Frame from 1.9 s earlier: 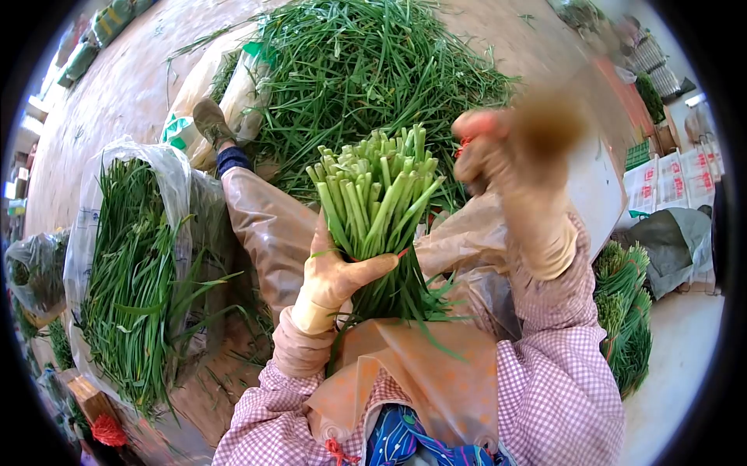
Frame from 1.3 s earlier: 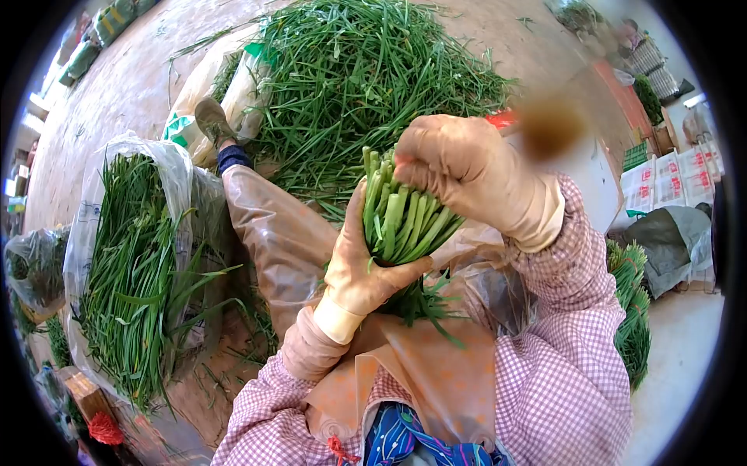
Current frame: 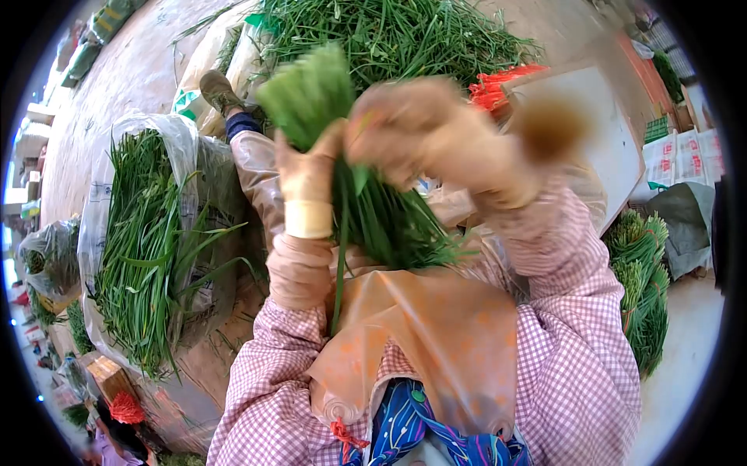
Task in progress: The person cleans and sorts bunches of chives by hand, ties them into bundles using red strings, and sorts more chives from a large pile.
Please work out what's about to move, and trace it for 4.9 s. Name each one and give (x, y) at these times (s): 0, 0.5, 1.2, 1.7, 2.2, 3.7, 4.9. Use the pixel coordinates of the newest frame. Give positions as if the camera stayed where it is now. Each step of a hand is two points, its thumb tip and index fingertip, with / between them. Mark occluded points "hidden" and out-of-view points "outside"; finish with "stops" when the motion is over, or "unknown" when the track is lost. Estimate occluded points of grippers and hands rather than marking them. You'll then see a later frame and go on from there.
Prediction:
tied bundle of chives: (356, 181) (350, 140) (358, 155) (358, 165) (344, 164) (293, 216) (274, 211)
left hand: (333, 124)/(300, 106) (256, 103)/(269, 100) (251, 121)/(272, 114) (260, 132)/(282, 121) (243, 141)/(273, 126) (275, 201)/(271, 193) (259, 214)/(258, 198)
right hand: (365, 140)/(363, 142) (377, 230)/(375, 226) (428, 200)/(429, 193) (403, 168)/(406, 159) (426, 160)/(421, 159) (348, 182)/(336, 165) (314, 247)/(287, 225)

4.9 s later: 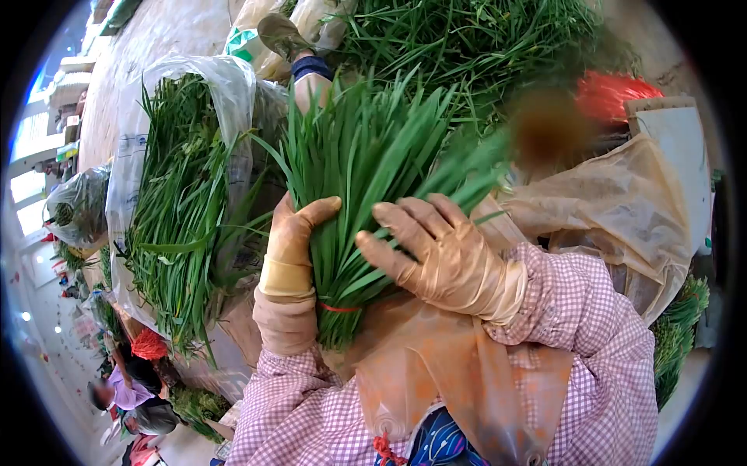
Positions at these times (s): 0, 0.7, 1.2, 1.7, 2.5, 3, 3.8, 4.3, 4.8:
tied bundle of chives: (356, 198) (364, 220) (375, 220) (400, 208) (352, 216) (542, 219) (684, 244) (647, 189) (625, 179)
left hand: (337, 202)/(334, 176) (331, 208)/(323, 178) (339, 308)/(307, 240) (345, 283)/(344, 209) (417, 296)/(388, 249) (555, 328)/(612, 278) unknown
right hand: (406, 258)/(377, 227) (420, 272)/(405, 242) (418, 269)/(387, 245) (568, 139)/(568, 130) (417, 268)/(402, 189) (579, 364)/(637, 221) (680, 385)/(682, 379) (653, 398)/(654, 398) (649, 388)/(646, 387)

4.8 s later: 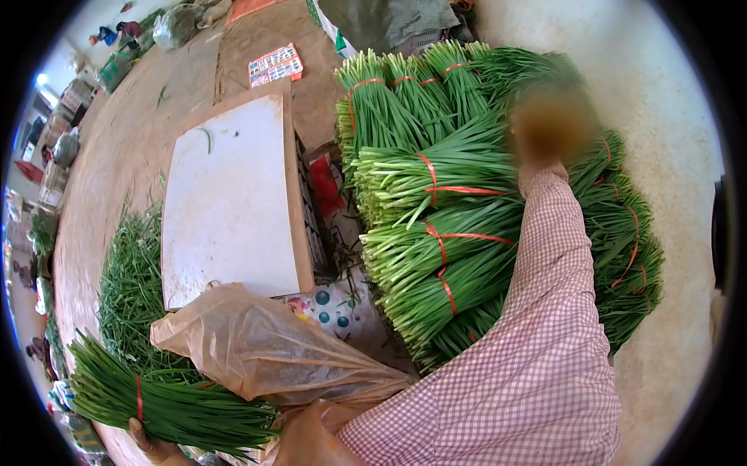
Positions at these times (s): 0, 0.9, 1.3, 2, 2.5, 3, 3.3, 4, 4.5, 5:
tied bundle of chives: (173, 405) (140, 409) (232, 208) (400, 148) hidden hidden hidden hidden hidden hidden
red tying string: hidden hidden hidden hidden hidden hidden hidden (118, 312) (139, 285) (133, 280)
left hand: (128, 421)/(126, 388) (122, 449)/(99, 391) (139, 411)/(138, 326) (182, 404)/(189, 388) (189, 383)/(179, 370) (236, 360)/(243, 357) (263, 359)/(267, 355) (228, 364)/(235, 361) (233, 371)/(237, 366) (227, 367)/(230, 362)
right hand: (513, 114)/(513, 119) (190, 456)/(114, 370) (174, 94)/(197, 71) (427, 141)/(396, 113) (151, 334)/(159, 327) (228, 341)/(230, 337) (167, 314)/(166, 308) (124, 267)/(128, 260) (151, 265)/(155, 250) (155, 255)/(160, 246)

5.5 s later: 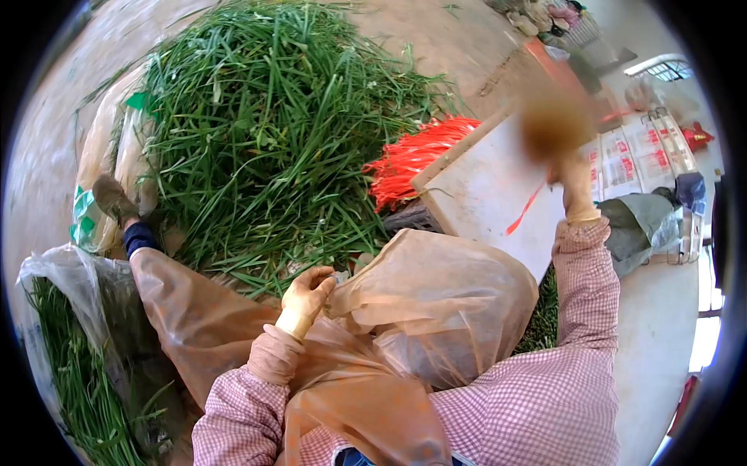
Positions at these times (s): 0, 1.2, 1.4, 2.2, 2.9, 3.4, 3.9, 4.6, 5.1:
red tying string: (537, 192) (488, 205) stops
single chive stalk: hidden (372, 143) (398, 158) (417, 220) (419, 264) (405, 273) (397, 280) (474, 339) hidden
left hand: (333, 279)/(331, 271) (261, 265)/(260, 247) (238, 281)/(240, 263) (307, 346)/(319, 350) (363, 321)/(359, 281) (370, 306)/(368, 294) (361, 316)/(357, 306) (305, 288)/(301, 280) (303, 348)/(299, 328)
right hand: (550, 151)/(549, 161) (407, 49)/(391, 54) (457, 79)/(436, 77) (491, 189)/(473, 185) (497, 274)/(474, 263) (452, 276)/(428, 271) (424, 273)/(406, 275) (481, 287)/(467, 285) (477, 182)/(473, 158)

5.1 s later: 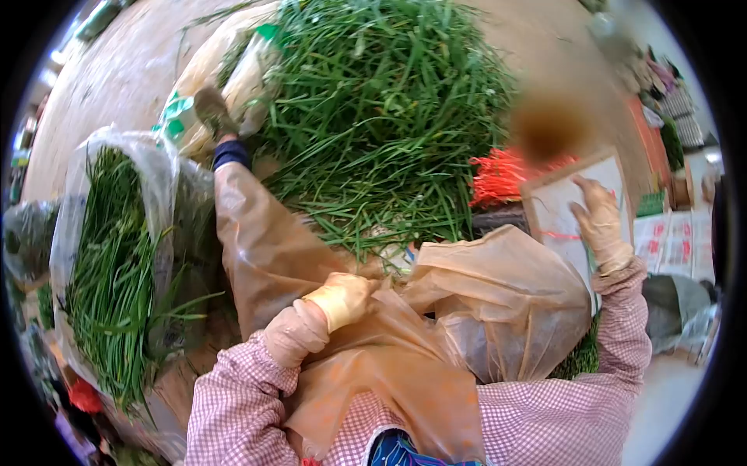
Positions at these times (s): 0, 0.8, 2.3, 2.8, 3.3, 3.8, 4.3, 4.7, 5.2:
translucent plastic bag with green print: (222, 76) (222, 76) (222, 76) (222, 76) (222, 76) (222, 76) (225, 76) (236, 80) (210, 125)
clump of loose chive scraps: hidden hidden (379, 197) (364, 156) (388, 128) (369, 140) (381, 153) (397, 104) (269, 87)
left hand: (371, 303)/(372, 284) (131, 380)/(125, 369) (337, 168)/(326, 162) (316, 91)/(277, 93) (381, 108)/(358, 106) (375, 161)/(373, 157) (244, 85)/(219, 75) (307, 109)/(303, 111) (297, 176)/(302, 178)
right hand: (572, 204)/(575, 181) (149, 294)/(136, 283) (420, 194)/(439, 188) (428, 155)/(433, 175) (428, 118)/(415, 119) (374, 132)/(384, 130) (418, 156)/(411, 147) (446, 152)/(440, 134) (287, 81)/(284, 75)

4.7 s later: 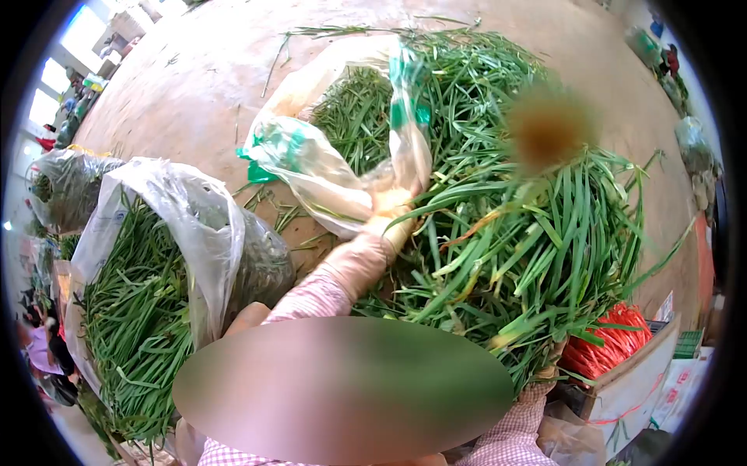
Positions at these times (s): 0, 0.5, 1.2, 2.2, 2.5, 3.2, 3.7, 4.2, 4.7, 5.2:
translucent plastic bag with green print: (338, 134) (295, 176) (308, 143) (317, 131) (317, 131) (317, 131) (317, 131) (259, 187) (243, 160) (228, 164)
clump of loose chive scraps: (519, 250) (382, 174) (394, 168) (374, 174) (374, 174) (374, 174) (374, 174) hidden hidden hidden
clump of loose chive scraps: hidden hidden hidden (508, 176) (508, 176) (542, 176) (504, 165) (386, 126) (344, 120) (304, 118)
left hand: (416, 210)/(410, 208) (380, 280)/(384, 284) (285, 190)/(288, 199) (289, 156)/(263, 131) (439, 138)/(418, 96) (502, 208)/(495, 182) (508, 230)/(520, 173) (267, 119)/(252, 127) (240, 87)/(244, 84) (200, 115)/(213, 96)
right hand: (548, 337)/(551, 311) (409, 182)/(406, 171) (420, 160)/(428, 149) (539, 176)/(539, 175) (600, 243)/(607, 262) (549, 203)/(537, 198) (519, 198)/(521, 187) (373, 170)/(378, 155) (298, 163)/(313, 132) (251, 160)/(259, 147)

